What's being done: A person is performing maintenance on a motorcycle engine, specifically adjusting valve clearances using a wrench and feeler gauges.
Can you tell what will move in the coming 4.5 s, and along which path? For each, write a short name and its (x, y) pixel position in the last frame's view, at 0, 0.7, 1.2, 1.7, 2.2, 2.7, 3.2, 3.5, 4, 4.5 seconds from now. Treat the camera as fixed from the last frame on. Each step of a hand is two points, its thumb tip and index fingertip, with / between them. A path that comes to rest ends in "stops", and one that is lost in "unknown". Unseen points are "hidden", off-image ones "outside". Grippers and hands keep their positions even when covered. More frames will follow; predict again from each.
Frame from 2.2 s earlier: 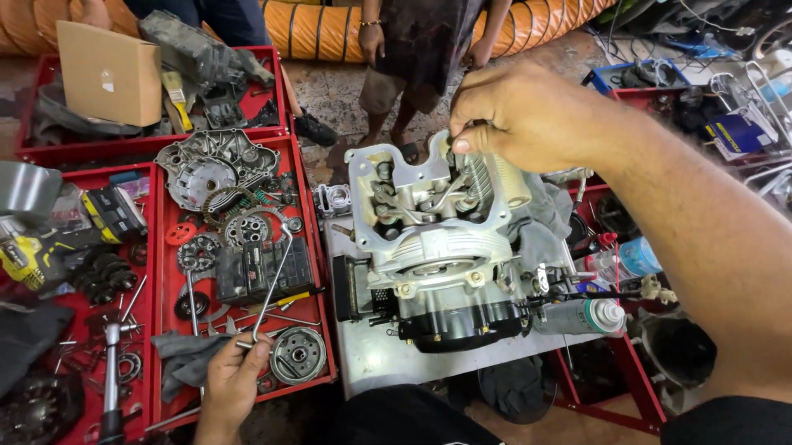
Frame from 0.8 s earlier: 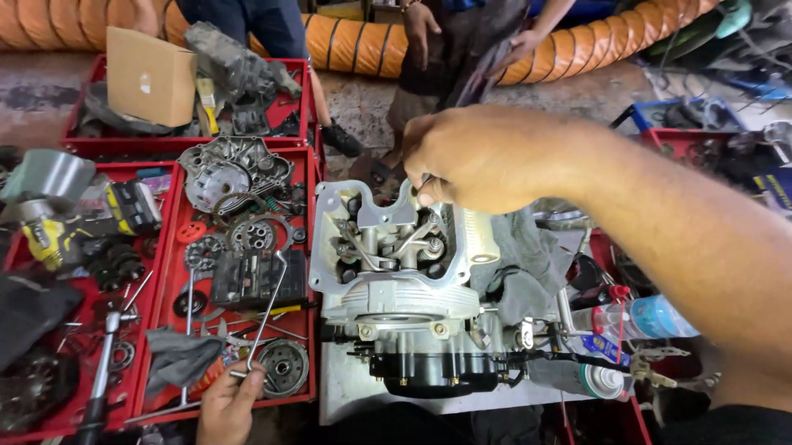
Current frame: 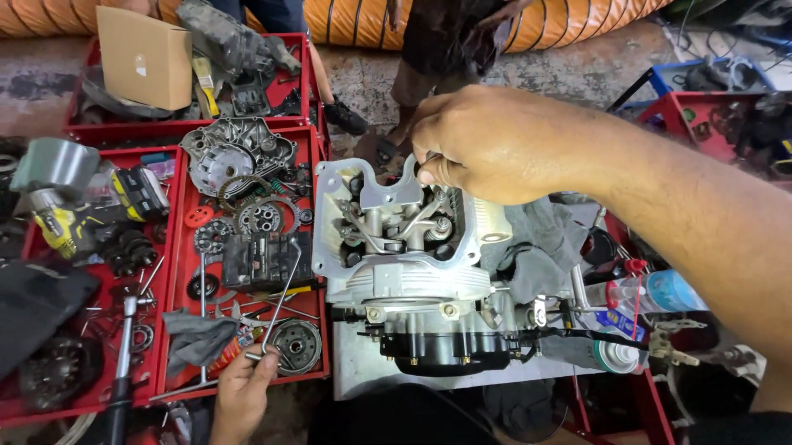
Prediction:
silver offset ring wrench: (285, 294) (281, 295) (256, 224) (498, 201) (540, 197) (523, 198) (520, 206) (517, 208) (535, 203) (522, 208)
small dark tappet adjusting tool: (254, 357) (252, 360) (181, 352) (417, 193) (439, 161) (437, 158) (427, 167) (434, 167) (443, 163) (443, 163)
steel feeler gauge set: (436, 189) (436, 196) (443, 160) hidden hidden hidden hidden hidden hidden hidden
left hand: (270, 356)/(278, 355) (269, 361)/(277, 357) (214, 354)/(217, 331) (412, 220)/(408, 210) (421, 170)/(417, 167) (417, 147)/(422, 161) (413, 156)/(441, 168) (431, 157)/(457, 160) (422, 160)/(432, 159) (427, 177)/(424, 164)
right hand: (426, 182)/(431, 170) (426, 187)/(432, 182) (436, 186)/(424, 154) (560, 196)/(549, 168) (623, 242)/(587, 192) (620, 261)/(593, 236) (619, 260)/(584, 213) (617, 266)/(582, 206) (651, 261)/(613, 265) (625, 271)/(581, 225)

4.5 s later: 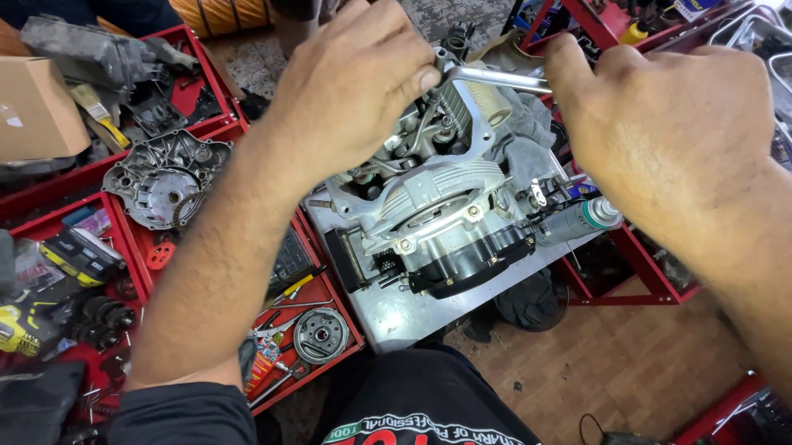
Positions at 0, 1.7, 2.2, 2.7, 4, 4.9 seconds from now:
silver offset ring wrench: (522, 82) (503, 90) (512, 74) (509, 83) outside outside
small dark tappet adjusting tool: (442, 59) (448, 60) (439, 61) (443, 64) (338, 3) (339, 8)
steel feeler gauge set: hidden (527, 63) (537, 64) (544, 69) (428, 83) (421, 84)
left hand: (431, 80)/(422, 70) (432, 68)/(439, 56) (431, 75)/(424, 67) (434, 72)/(423, 74) outside/(362, 20) (378, 3)/(358, 27)
right hand: (634, 97)/(584, 72) (524, 73)/(528, 44) (533, 72)/(578, 85) (527, 81)/(586, 99) (479, 57)/(402, 53) (428, 79)/(425, 77)

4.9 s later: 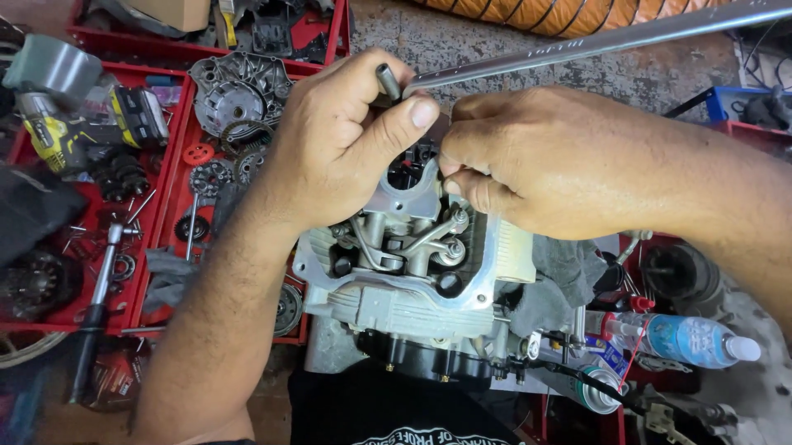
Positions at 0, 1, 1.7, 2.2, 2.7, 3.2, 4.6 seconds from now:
silver offset ring wrench: (582, 47) (563, 49) (505, 47) (497, 43) (491, 43) (482, 44) (393, 97)
small dark tappet adjusting tool: (389, 83) (383, 81) (378, 79) (377, 78) (378, 75) (377, 75) (367, 106)
left hand: (428, 103)/(404, 107) (422, 102)/(397, 104) (419, 100)/(395, 108) (417, 100)/(393, 108) (419, 97)/(395, 107) (418, 96)/(385, 109) (371, 129)/(371, 107)
right hand: (459, 189)/(462, 182) (464, 170)/(486, 183) (450, 187)/(470, 202) (444, 184)/(449, 175) (459, 180)/(474, 189) (448, 176)/(462, 173) (446, 289)/(441, 268)

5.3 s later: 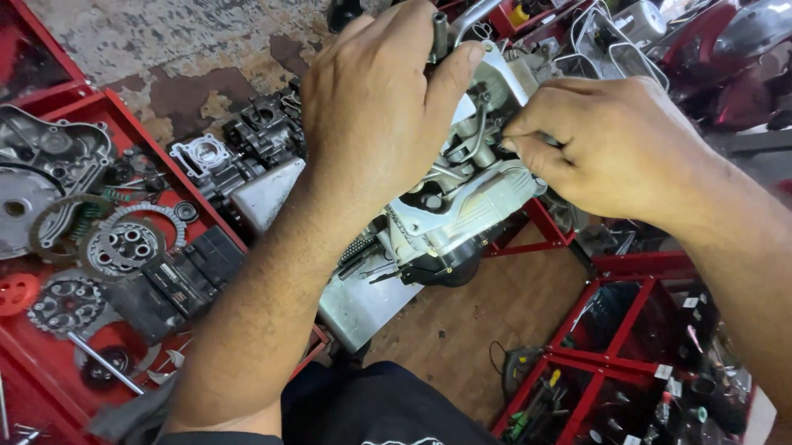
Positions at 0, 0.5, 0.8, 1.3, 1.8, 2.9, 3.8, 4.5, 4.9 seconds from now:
silver offset ring wrench: (480, 11) (482, 15) (482, 12) outside outside outside outside outside outside
small dark tappet adjusting tool: (441, 36) (440, 35) (441, 36) (443, 41) (432, 26) (425, 6) (434, 24) (444, 30) (451, 32)
steel feeler gauge set: hidden hidden hidden (568, 206) (611, 132) (556, 109) hidden hidden hidden
left hand: (476, 48)/(432, 34) (471, 52)/(431, 41) (472, 51)/(422, 56) (473, 56)/(425, 65) (471, 37)/(446, 68) (464, 15)/(436, 44) (472, 38)/(416, 61) (478, 44)/(428, 54) (484, 47)/(433, 58)
right hand: (520, 142)/(519, 130) (516, 145)/(509, 135) (519, 150)/(510, 138) (529, 154)/(521, 145) (541, 71)/(529, 77) (470, 69)/(440, 68) (546, 151)/(538, 140) (531, 150)/(521, 135) (535, 151)/(524, 139)

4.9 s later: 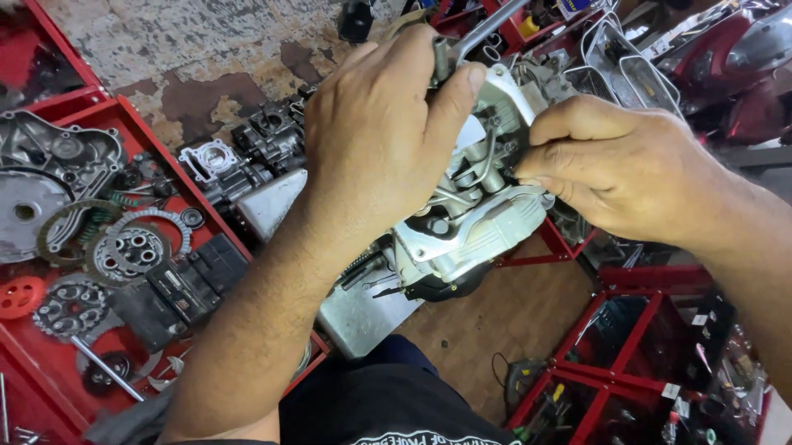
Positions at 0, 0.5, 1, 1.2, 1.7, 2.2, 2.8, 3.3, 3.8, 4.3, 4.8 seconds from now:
silver offset ring wrench: (495, 21) outside (533, 5) (522, 7) (513, 5) (515, 2) (502, 5) outside (478, 9) outside outside
small dark tappet adjusting tool: (442, 59) (440, 60) (433, 69) (426, 70) (416, 66) (415, 59) (402, 55) (401, 47) (395, 51) (413, 51) (398, 44)
steel feeler gauge set: hidden hidden hidden hidden (564, 145) (598, 175) (549, 89) (548, 74) (539, 71) (503, 125) (465, 125)
left hand: (475, 76)/(423, 84) (477, 74)/(442, 88) (466, 82)/(435, 109) (462, 83)/(431, 102) (453, 80)/(428, 92) (455, 73)/(423, 98) (437, 68)/(414, 96) (440, 60)/(406, 86) (428, 65)/(406, 87) (455, 63)/(424, 93) (439, 55)/(407, 82)
right hand: (530, 179)/(519, 166) (544, 197)/(533, 196) (556, 172)/(569, 195) (575, 173)/(580, 189) (538, 104)/(517, 85) (553, 73)/(554, 84) (577, 73)/(575, 69) (575, 67)/(547, 56) (550, 55)/(546, 55) (543, 71)/(487, 98) (519, 101)/(488, 112)

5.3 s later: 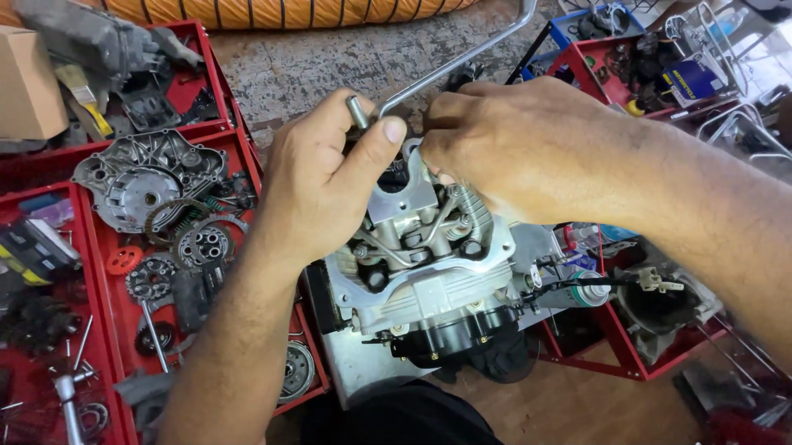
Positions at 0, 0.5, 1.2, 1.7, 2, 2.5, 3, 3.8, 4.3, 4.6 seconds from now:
silver offset ring wrench: (455, 64) (459, 58) (457, 72) (457, 75) (458, 77) (461, 87) (430, 96) (421, 103) (440, 106) (450, 116)
small dark tappet adjusting tool: (358, 112) (357, 107) (349, 112) (353, 111) (353, 110) (366, 110) (380, 123) (377, 126) (382, 123) (376, 127)
steel feeler gauge set: (442, 183) (441, 180) (573, 114) (592, 125) (594, 140) hidden hidden hidden hidden (687, 387)
left hand: (393, 124)/(369, 146) (393, 118)/(377, 133) (385, 121)/(369, 134) (388, 123)/(368, 138) (387, 121)/(370, 133) (396, 124)/(373, 157) (403, 135)/(367, 159) (395, 138)/(368, 152) (405, 136)/(374, 161) (404, 138)/(373, 167)
right hand: (474, 178)/(436, 167) (459, 155)/(451, 151) (432, 159)/(419, 141) (442, 147)/(436, 142) (440, 142)/(441, 139) (468, 184)/(489, 193) (503, 241)/(497, 252) (472, 226)/(454, 237) (470, 269)/(462, 246) (497, 289)/(475, 257)

